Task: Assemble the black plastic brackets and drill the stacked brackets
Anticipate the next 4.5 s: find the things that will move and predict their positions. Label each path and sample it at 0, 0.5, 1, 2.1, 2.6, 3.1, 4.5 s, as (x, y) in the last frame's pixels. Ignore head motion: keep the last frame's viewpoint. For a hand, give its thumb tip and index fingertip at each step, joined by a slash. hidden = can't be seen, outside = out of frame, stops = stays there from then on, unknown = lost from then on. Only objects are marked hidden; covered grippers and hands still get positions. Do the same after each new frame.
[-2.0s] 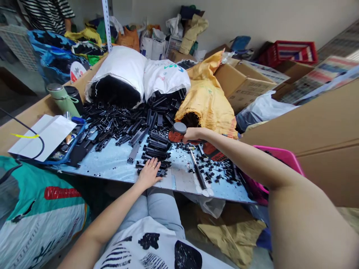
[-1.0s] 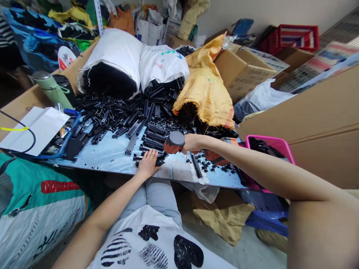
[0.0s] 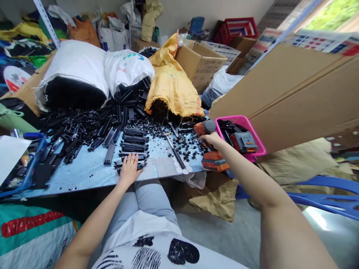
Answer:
orange and grey cordless drill: (199, 143) (212, 143) stops
stack of black plastic brackets: (134, 149) (134, 149) (134, 149) (136, 160) (11, 195) hidden hidden
left hand: (142, 168)/(138, 155) (123, 167)/(121, 165) (121, 168)/(121, 167) (132, 169)/(125, 167) outside unknown

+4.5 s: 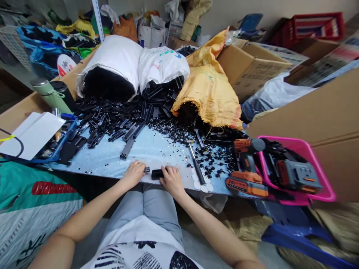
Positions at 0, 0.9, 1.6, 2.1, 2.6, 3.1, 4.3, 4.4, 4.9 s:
black plastic bracket: (158, 174) (161, 168) (159, 158) (158, 157) (156, 155) (153, 169) (145, 167) (145, 166) (143, 170)
short black plastic link: (146, 170) (147, 163) (151, 160) hidden hidden hidden (159, 177) (158, 176) (152, 173)
left hand: (145, 170)/(146, 169) (150, 164)/(152, 157) (153, 163)/(155, 153) (153, 157)/(156, 149) (151, 152)/(156, 147) (147, 166)/(147, 157) (154, 169)/(157, 164) (155, 170)/(158, 165) (159, 178)/(156, 169)
right hand: (163, 174)/(161, 165) (158, 159)/(155, 151) (158, 162)/(156, 148) (156, 160)/(158, 146) (154, 158)/(158, 145) (171, 146)/(171, 141) (167, 182)/(170, 178) (165, 181)/(168, 178) (163, 177)/(166, 173)

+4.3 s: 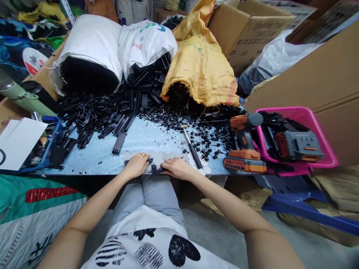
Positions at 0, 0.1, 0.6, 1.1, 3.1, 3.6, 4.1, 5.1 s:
black plastic bracket: (139, 161) (138, 161) (136, 164) (144, 164) (144, 164) (144, 164) (144, 164) (145, 167)
short black plastic link: (154, 169) (153, 168) (147, 166) hidden (133, 172) (133, 172) (133, 172) hidden
left hand: (147, 162)/(151, 157) (149, 163)/(151, 157) (153, 170)/(149, 161) (167, 132)/(167, 127) (120, 164)/(116, 155) (122, 162)/(116, 153) (121, 164)/(118, 155) (142, 158)/(136, 162)
right hand: (162, 173)/(165, 168) (159, 173)/(163, 168) (157, 168)/(160, 164) (186, 153)/(180, 151) unknown

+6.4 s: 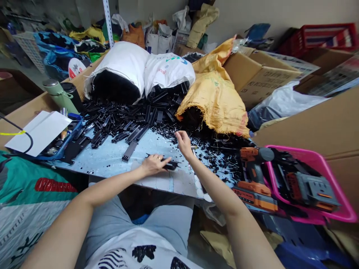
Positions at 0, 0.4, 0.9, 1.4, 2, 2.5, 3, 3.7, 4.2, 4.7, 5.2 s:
black plastic bracket: (167, 164) (154, 142) stops
black plastic bracket: hidden hidden (159, 115) (162, 170) (158, 166) (157, 171) (155, 166) (158, 166) (158, 176) (150, 170) (146, 170)
short black plastic link: hidden hidden hidden (131, 159) (143, 165) (142, 165) (146, 167) hidden hidden hidden hidden
long black plastic bracket arm: hidden hidden hidden hidden hidden hidden hidden hidden hidden (204, 128) (170, 182)
left hand: (168, 171)/(171, 157) (137, 132)/(135, 127) (124, 128)/(124, 128) (133, 160)/(133, 159) (143, 166)/(144, 164) (144, 166)/(146, 157) (147, 170)/(150, 162) (150, 167)/(155, 158) (149, 175)/(156, 168) (144, 171)/(148, 166) (155, 173)/(157, 168)
right hand: (176, 133)/(174, 134) (158, 118)/(162, 115) (155, 118)/(161, 115) (173, 167)/(168, 164) (158, 161)/(156, 154) (154, 169)/(151, 157) (156, 170)/(150, 159) (154, 174)/(155, 158) (193, 132)/(196, 131) (196, 133)/(194, 135) (170, 186)/(172, 181)

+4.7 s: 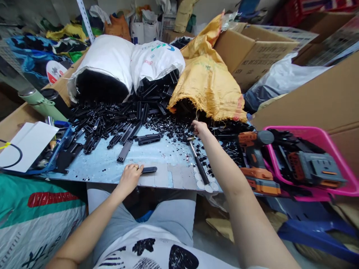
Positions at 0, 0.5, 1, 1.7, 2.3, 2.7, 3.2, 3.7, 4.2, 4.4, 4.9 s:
black plastic bracket: (146, 170) (142, 170) (140, 172) (137, 172) (151, 172) (151, 172) (151, 172) (150, 172) (149, 173) (148, 173) (153, 174)
long black plastic bracket arm: (196, 120) (163, 182) (162, 179) (158, 173) (170, 180) (170, 180) (170, 180) (170, 180) (170, 180) (170, 180) (165, 182)
left hand: (141, 172)/(144, 166) (151, 172)/(153, 167) (158, 185)/(154, 169) (156, 180)/(152, 169) (150, 127)/(151, 126) (138, 151)/(138, 149) (140, 173)/(139, 170) (142, 168)/(138, 166) (144, 183)/(140, 186) (145, 181)/(141, 184) (160, 185)/(159, 172)
right hand: (190, 125)/(189, 127) (168, 183)/(170, 178) (164, 183)/(168, 179) (162, 176)/(165, 172) (175, 163)/(173, 159) (173, 143)/(171, 141) (165, 169)/(163, 169) (165, 173)/(164, 175) (139, 177)/(134, 169) (140, 176)/(135, 168) (167, 184)/(165, 171)

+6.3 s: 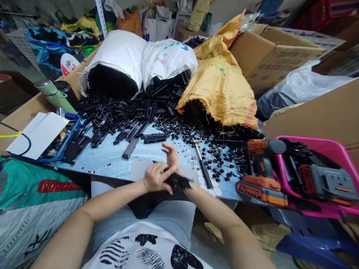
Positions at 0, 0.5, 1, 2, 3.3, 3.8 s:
black plastic bracket: (176, 182) (153, 145) stops
black plastic bracket: hidden hidden (163, 164) (159, 171) (160, 171) (152, 167)
short black plastic link: hidden hidden (115, 137) (147, 165) (149, 181) (145, 180)
left hand: (170, 192)/(174, 167) (142, 138)/(139, 132) (121, 143)/(116, 137) (150, 165)/(152, 158) (148, 169)/(159, 166) (144, 169)/(149, 163)
right hand: (170, 151)/(165, 145) (169, 116)/(172, 116) (170, 171)/(170, 162) (155, 159)/(152, 151) unknown

